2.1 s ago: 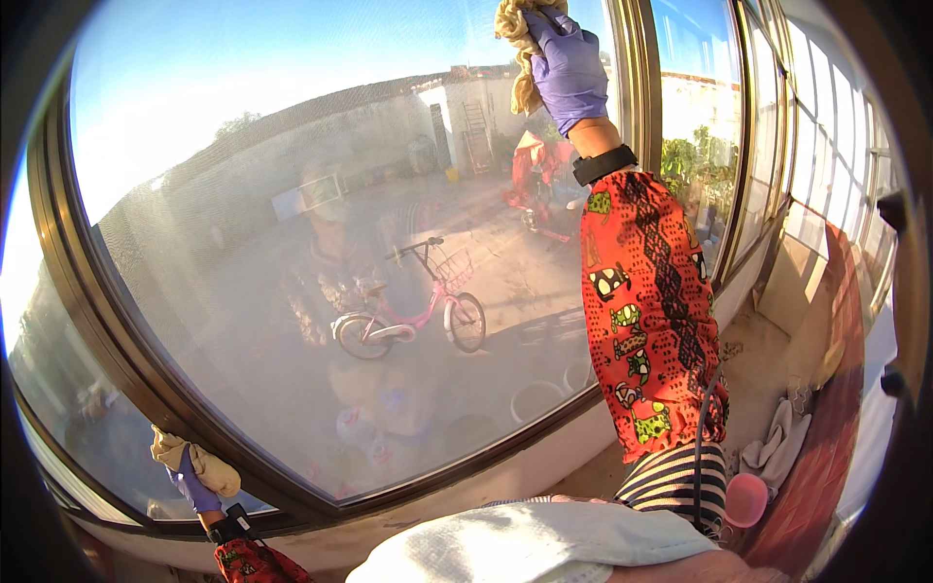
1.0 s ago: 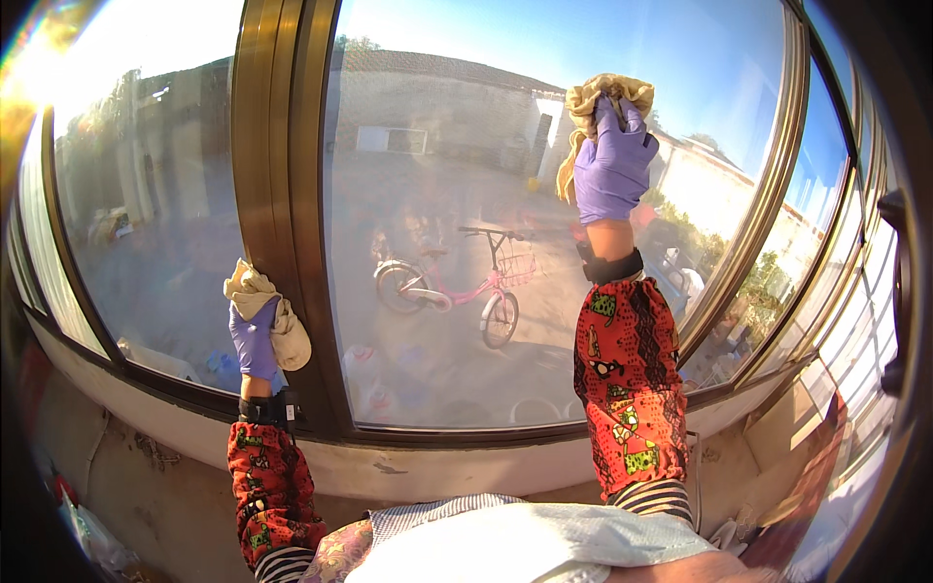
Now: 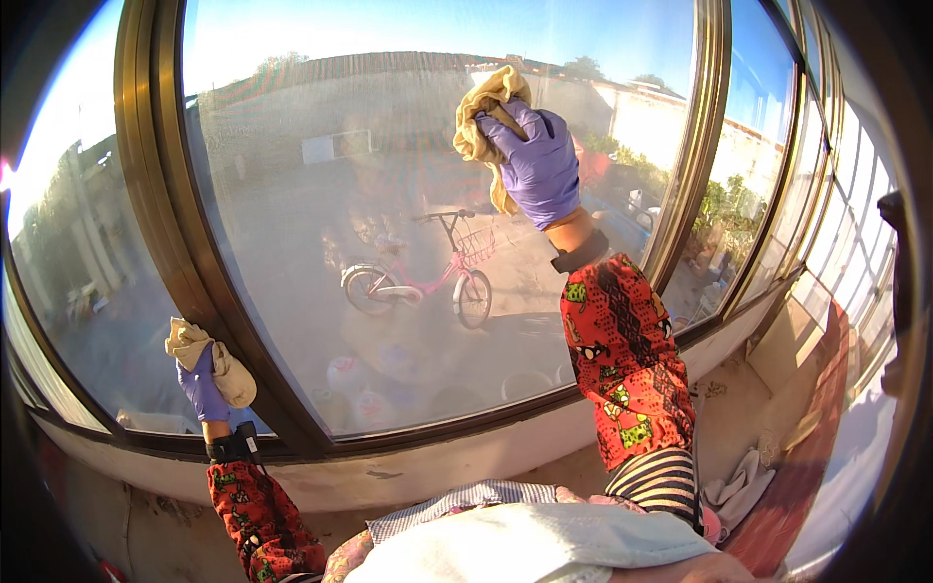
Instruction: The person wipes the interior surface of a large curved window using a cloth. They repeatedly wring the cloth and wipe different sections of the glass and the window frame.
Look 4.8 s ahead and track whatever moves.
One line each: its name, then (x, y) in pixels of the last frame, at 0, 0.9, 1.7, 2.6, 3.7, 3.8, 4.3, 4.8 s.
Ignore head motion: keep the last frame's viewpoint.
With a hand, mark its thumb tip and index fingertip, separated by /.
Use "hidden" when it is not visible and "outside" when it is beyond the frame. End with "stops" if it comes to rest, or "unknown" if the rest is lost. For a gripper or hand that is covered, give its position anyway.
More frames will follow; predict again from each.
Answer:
beige cleaning cloth: (485, 117) (694, 300) (717, 365) (709, 338) (648, 223) (666, 206) (572, 94) (231, 146)
beige cleaning cloth: (210, 359) (168, 545) hidden hidden (117, 474) (118, 419) (197, 351) (210, 342)
left hand: (204, 347)/(196, 339) (167, 474)/(145, 461) (160, 510)/(143, 496) (169, 540)/(154, 530) (111, 456)/(105, 444) (106, 419)/(101, 406) (170, 348)/(178, 334) (196, 337)/(193, 328)
right hand: (498, 149)/(481, 120) (720, 285)/(699, 261) (716, 407)/(704, 356) (685, 378)/(677, 339) (676, 221)/(673, 205) (686, 206)/(687, 196) (562, 105)/(582, 87) (257, 147)/(231, 144)

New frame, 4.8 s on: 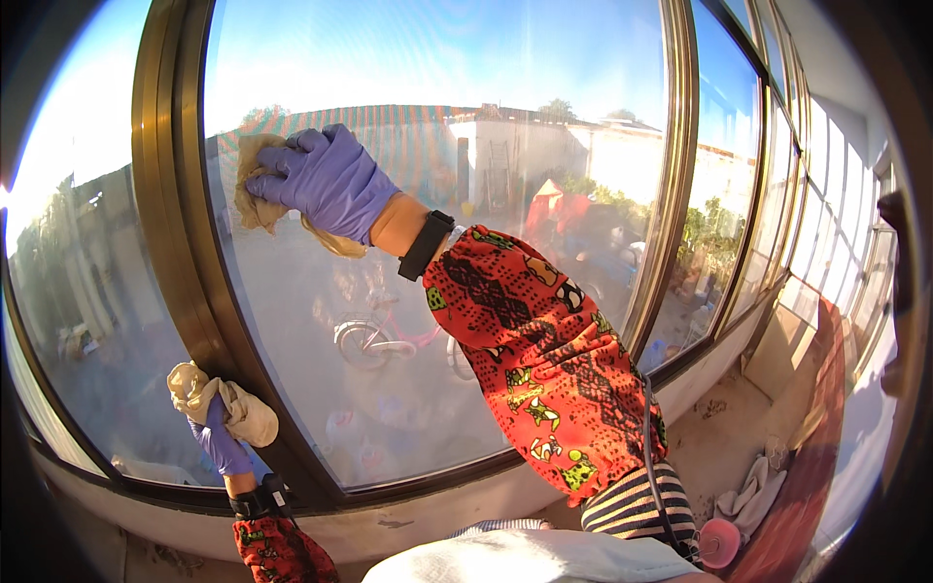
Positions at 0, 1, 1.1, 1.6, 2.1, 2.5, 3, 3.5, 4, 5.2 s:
beige cleaning cloth: (262, 182) (655, 219) (642, 201) (292, 153) (339, 248) (569, 224) (648, 247) (538, 173) (264, 278) (639, 292)
beige cleaning cloth: (223, 402) (210, 405) (217, 405) (231, 398) (222, 402) (196, 412) (187, 417) (226, 383) (233, 375) (179, 412)
left hand: (208, 396)/(202, 387) (196, 391)/(194, 392) (200, 390)/(198, 388) (223, 390)/(209, 381) (207, 387)/(201, 381) (181, 399)/(178, 393) (177, 409)/(170, 397) (213, 369)/(201, 363) (227, 364)/(209, 354) (166, 402)/(167, 398)
right hand: (293, 186)/(262, 180) (655, 215)/(660, 202) (644, 200)/(647, 187) (321, 182)/(297, 150) (369, 270)/(342, 257) (576, 238)/(576, 213) (647, 248)/(655, 236) (535, 193)/(547, 161) (290, 305)/(262, 286) (636, 299)/(648, 288)

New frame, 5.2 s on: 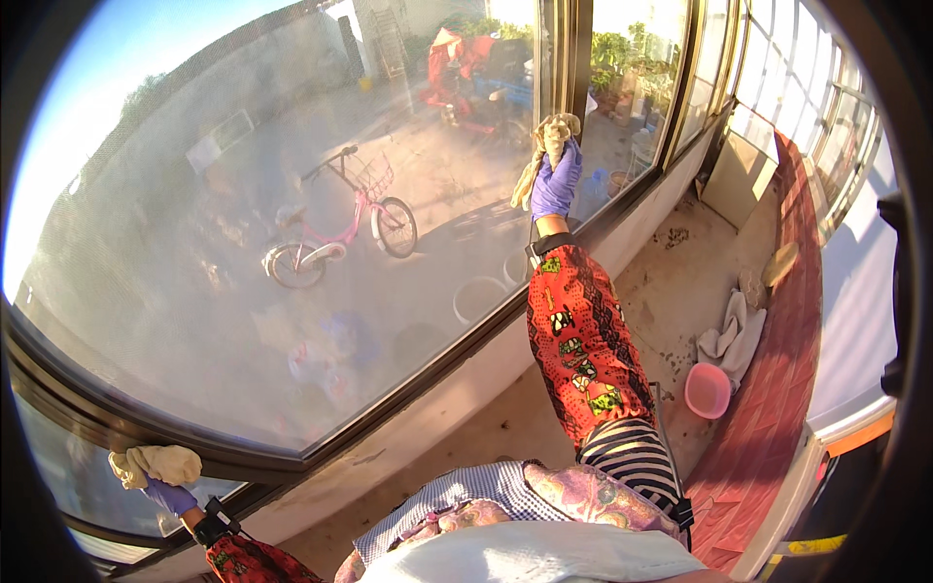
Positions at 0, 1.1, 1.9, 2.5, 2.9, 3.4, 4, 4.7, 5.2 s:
beige cleaning cloth: (550, 140) (123, 296) (375, 172) (541, 201) (497, 203) (162, 234) (273, 429) (192, 282) (273, 372)
beige cleaning cloth: (156, 465) (168, 431) (163, 447) (155, 463) (163, 445) (171, 426) (175, 423) (173, 431) (171, 437)
left hand: (143, 465)/(143, 460) (152, 431)/(142, 427) (144, 444)/(141, 437) (142, 460)/(135, 449) (151, 443)/(144, 439) (158, 429)/(145, 422) (159, 431)/(148, 419) (166, 430)/(148, 426) (153, 438)/(146, 425)
right hand: (547, 148)/(561, 133) (169, 310)/(129, 305) (387, 197)/(372, 171) (536, 206)/(551, 192) (494, 201)/(496, 190) (196, 252)/(159, 221) (287, 430)/(266, 436) (222, 301)/(191, 295) (295, 381)/(274, 382)

